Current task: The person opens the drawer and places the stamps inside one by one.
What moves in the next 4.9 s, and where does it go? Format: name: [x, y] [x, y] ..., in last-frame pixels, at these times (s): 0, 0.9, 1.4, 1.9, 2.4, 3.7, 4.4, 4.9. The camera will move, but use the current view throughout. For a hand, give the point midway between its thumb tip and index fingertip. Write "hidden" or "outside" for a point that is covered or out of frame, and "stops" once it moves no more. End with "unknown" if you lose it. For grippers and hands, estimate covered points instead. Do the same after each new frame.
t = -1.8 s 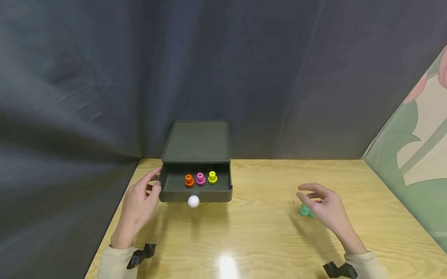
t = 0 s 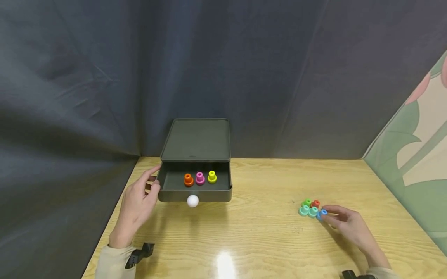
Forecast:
blue stamp: [322, 214] [326, 212] [327, 208] [328, 204] [324, 203] [317, 205] [305, 206] [295, 204]
dark green drawer with white knob: [195, 185] [195, 185] [194, 185] [195, 184] [195, 179] [195, 168] stops
left hand: [163, 173] [165, 174] [197, 205] [198, 203] [198, 194] [200, 180] [203, 190] [202, 200]
right hand: [326, 213] [332, 208] [332, 205] [333, 201] [328, 199] [321, 201] [309, 203] [298, 201]

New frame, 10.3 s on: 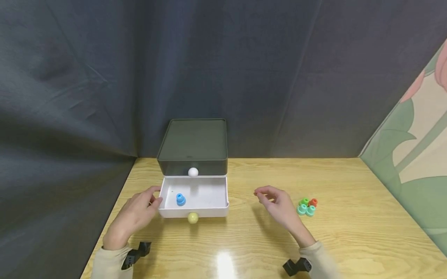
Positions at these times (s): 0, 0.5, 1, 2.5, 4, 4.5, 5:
teal stamp: [311, 211] [311, 211] [311, 211] [310, 208] [287, 196] [276, 195] [260, 193]
right hand: [261, 193] [305, 199] [319, 204] [316, 207] [293, 194] [281, 193] [265, 192]

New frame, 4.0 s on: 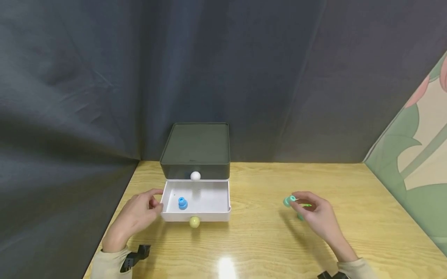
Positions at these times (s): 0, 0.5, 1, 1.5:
teal stamp: [290, 201] [278, 199] [262, 198] [250, 197]
right hand: [296, 198] [284, 197] [267, 196] [256, 195]

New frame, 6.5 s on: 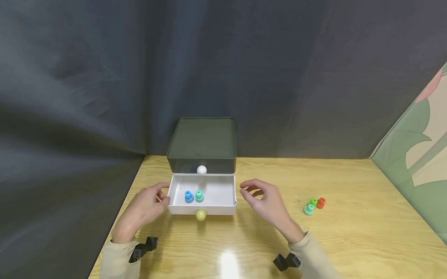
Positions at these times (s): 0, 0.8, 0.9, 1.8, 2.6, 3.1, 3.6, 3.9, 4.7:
red stamp: [321, 203] [321, 203] [321, 203] [321, 203] [320, 203] [320, 203] [323, 200] [322, 197] [303, 194]
right hand: [245, 190] [298, 194] [305, 195] [326, 200] [326, 201] [326, 201] [328, 198] [328, 195] [310, 192]

